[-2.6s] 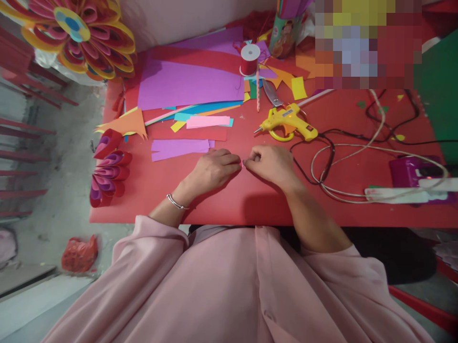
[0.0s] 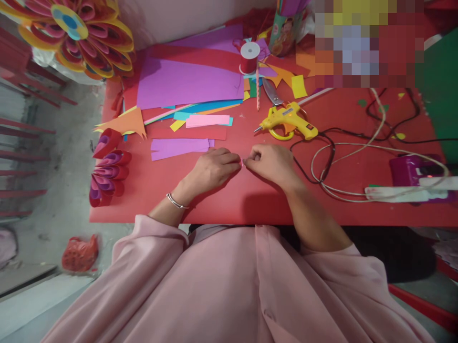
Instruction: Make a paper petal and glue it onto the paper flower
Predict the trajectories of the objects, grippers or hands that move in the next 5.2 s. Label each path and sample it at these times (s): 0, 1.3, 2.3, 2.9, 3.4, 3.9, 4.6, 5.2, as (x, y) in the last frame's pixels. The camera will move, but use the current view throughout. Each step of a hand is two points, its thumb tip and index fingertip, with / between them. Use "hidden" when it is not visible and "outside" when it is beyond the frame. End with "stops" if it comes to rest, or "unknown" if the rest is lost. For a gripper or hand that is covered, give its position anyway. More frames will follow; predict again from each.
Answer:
red and purple looped paper petal: (241, 163) (241, 163) (241, 164) (237, 163) (226, 157) (228, 157) (223, 160) (218, 162)
left hand: (236, 167)/(240, 171) (235, 166)/(240, 171) (235, 167)/(240, 171) (231, 168)/(237, 163) (228, 163)/(225, 152) (232, 166)/(227, 152) (230, 168)/(229, 158) (222, 163)/(226, 159)
right hand: (248, 160)/(250, 161) (248, 160)/(251, 162) (249, 160)/(251, 162) (249, 159)/(251, 161) (242, 146)/(243, 144) (233, 160)/(234, 155) (285, 117)/(292, 114) (282, 126)/(302, 114)

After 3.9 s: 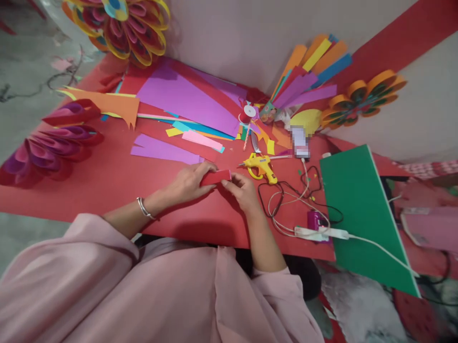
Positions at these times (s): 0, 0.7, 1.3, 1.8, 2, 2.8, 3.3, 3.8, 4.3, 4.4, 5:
red and purple looped paper petal: (215, 177) (211, 178) (206, 179) (205, 178) (204, 178) (199, 182) (198, 183) (204, 186) stops
left hand: (215, 185)/(215, 172) (216, 187)/(215, 178) (211, 180)/(213, 178) (214, 174)/(217, 170) (213, 171)/(213, 172) (211, 178)/(215, 173) (220, 184)/(211, 172) (214, 176)/(213, 174) stops
right hand: (222, 181)/(221, 177) (263, 163)/(266, 162) (258, 167)/(270, 165) (254, 171)/(268, 168) (257, 171)/(267, 172) (247, 169)/(265, 176) (239, 173)/(256, 179) (245, 175)/(257, 179) (249, 178)/(258, 178) stops

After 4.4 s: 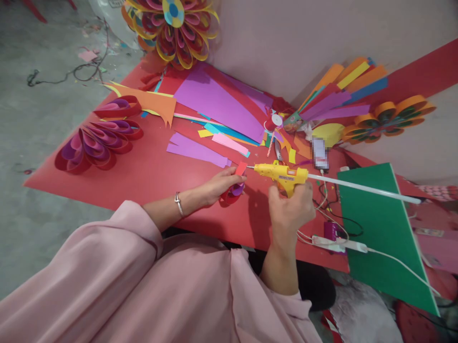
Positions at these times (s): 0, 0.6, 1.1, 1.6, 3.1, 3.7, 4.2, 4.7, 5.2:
left hand: (246, 179)/(241, 179) (247, 180)/(241, 180) (248, 181)/(241, 181) (247, 180)/(242, 180) (253, 184)/(257, 180) (248, 184)/(256, 178) (247, 188)/(255, 179) (239, 179)/(248, 183) (235, 173)/(241, 183)

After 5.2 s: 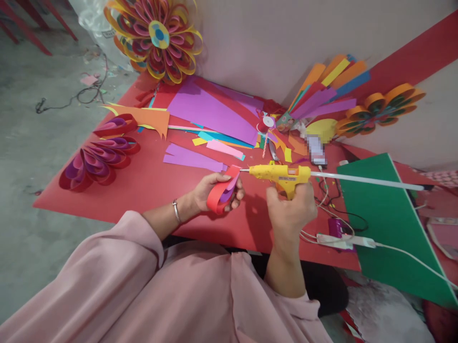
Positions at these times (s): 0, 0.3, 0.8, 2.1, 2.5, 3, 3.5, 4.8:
red and purple looped paper petal: (223, 191) (223, 191) (223, 191) (223, 193) (221, 191) (226, 187) (229, 194) (158, 182)
yellow hot glue gun: (282, 175) (282, 176) (283, 176) (280, 173) (299, 159) (288, 168) stops
left hand: (229, 177)/(236, 186) (228, 177)/(235, 186) (229, 178)/(236, 187) (228, 180)/(234, 190) (228, 178)/(233, 189) (234, 176)/(238, 184) (242, 186)/(240, 191) (153, 170)/(159, 170)
right hand: (275, 186)/(282, 188) (275, 188)/(283, 190) (278, 189)/(283, 189) (272, 183)/(282, 188) (294, 169)/(299, 174) (290, 176)/(291, 176) (246, 189)/(253, 174) (167, 193)/(166, 179)

